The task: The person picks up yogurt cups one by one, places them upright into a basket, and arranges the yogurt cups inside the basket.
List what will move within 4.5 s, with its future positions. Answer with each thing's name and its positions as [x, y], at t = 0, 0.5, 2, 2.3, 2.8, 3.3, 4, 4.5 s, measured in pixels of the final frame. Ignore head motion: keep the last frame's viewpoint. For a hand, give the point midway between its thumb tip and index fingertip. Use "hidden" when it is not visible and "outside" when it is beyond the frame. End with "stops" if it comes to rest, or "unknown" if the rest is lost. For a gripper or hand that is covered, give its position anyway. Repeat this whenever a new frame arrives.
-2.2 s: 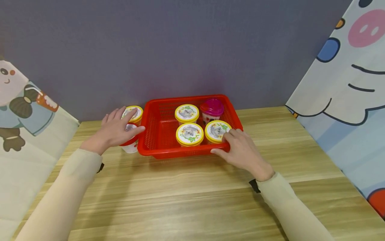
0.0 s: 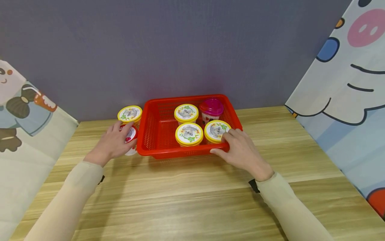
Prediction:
yogurt cup with red-rimmed lid: [129, 140] [128, 143] [121, 136] [118, 130] [118, 121] [129, 112] [145, 105] [155, 104]
left hand: [134, 131] [136, 133] [129, 125] [125, 119] [127, 110] [138, 98] [154, 91] [164, 93]

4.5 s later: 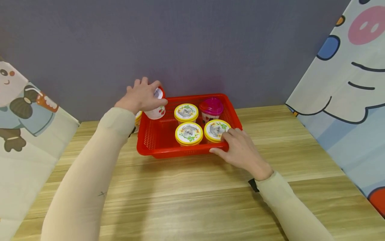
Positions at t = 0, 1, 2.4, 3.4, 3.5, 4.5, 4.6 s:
yogurt cup with red-rimmed lid: [154, 104] [162, 116] [165, 122] stops
left hand: [163, 93] [172, 111] [176, 117] [177, 115] [177, 115] [175, 103] [172, 101]

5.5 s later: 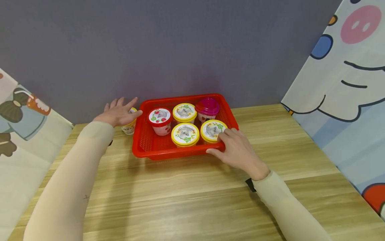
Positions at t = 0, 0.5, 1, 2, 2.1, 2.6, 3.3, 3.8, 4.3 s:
yogurt cup with yellow-rimmed lid: [128, 121] [128, 121] [127, 120] [124, 128] [124, 128] [122, 129] [115, 124] [115, 117] [119, 114]
left hand: [140, 104] [134, 106] [135, 110] [135, 119] [135, 119] [130, 119] [124, 117] [122, 107] [128, 103]

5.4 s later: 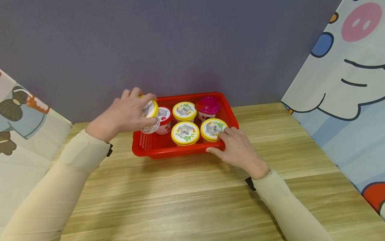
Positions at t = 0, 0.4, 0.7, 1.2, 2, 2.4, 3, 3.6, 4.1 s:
yogurt cup with yellow-rimmed lid: [147, 116] [155, 124] [157, 129] [158, 135] [160, 137] [161, 137] [161, 138] [161, 138] hidden
left hand: [155, 109] [164, 119] [166, 125] [168, 131] [172, 136] stops

